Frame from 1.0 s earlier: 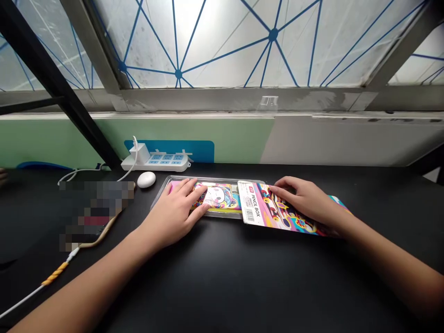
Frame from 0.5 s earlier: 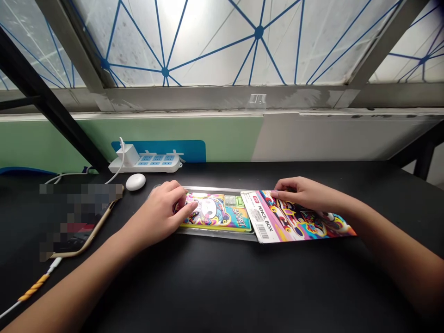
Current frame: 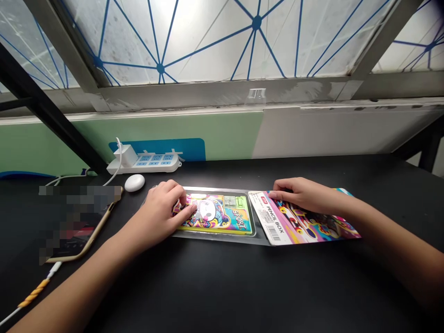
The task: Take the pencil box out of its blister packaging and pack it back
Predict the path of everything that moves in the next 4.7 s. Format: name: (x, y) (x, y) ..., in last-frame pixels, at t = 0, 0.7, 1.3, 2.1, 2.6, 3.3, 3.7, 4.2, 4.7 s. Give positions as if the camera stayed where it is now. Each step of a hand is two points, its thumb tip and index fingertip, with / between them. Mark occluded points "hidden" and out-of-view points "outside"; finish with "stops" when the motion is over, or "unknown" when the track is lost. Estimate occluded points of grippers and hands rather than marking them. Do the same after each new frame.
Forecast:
colorful printed backing card: (304, 217) (301, 220) (312, 224) (248, 217) (235, 213) (235, 216) (237, 218) (238, 218) (234, 211)
clear plastic blister tray: (211, 214) (206, 215) (218, 220) (164, 222) hidden hidden hidden hidden hidden
cartoon pencil box: (210, 213) (209, 214) (218, 218) (218, 218) hidden hidden hidden hidden hidden
left hand: (196, 205)/(184, 208) (197, 208)/(192, 203) (155, 174)/(166, 177) (129, 174)/(161, 169) (167, 195)/(164, 175) (170, 193)/(166, 181) (170, 193)/(165, 179) (174, 191)/(174, 182) (171, 182)/(166, 174)
right hand: (267, 196)/(280, 203) (263, 193)/(278, 201) (270, 199)/(280, 204) (207, 196)/(214, 189) (223, 197)/(227, 184) (251, 193)/(256, 198) (253, 195)/(259, 202) (253, 204)/(261, 201) (254, 196)/(268, 187)

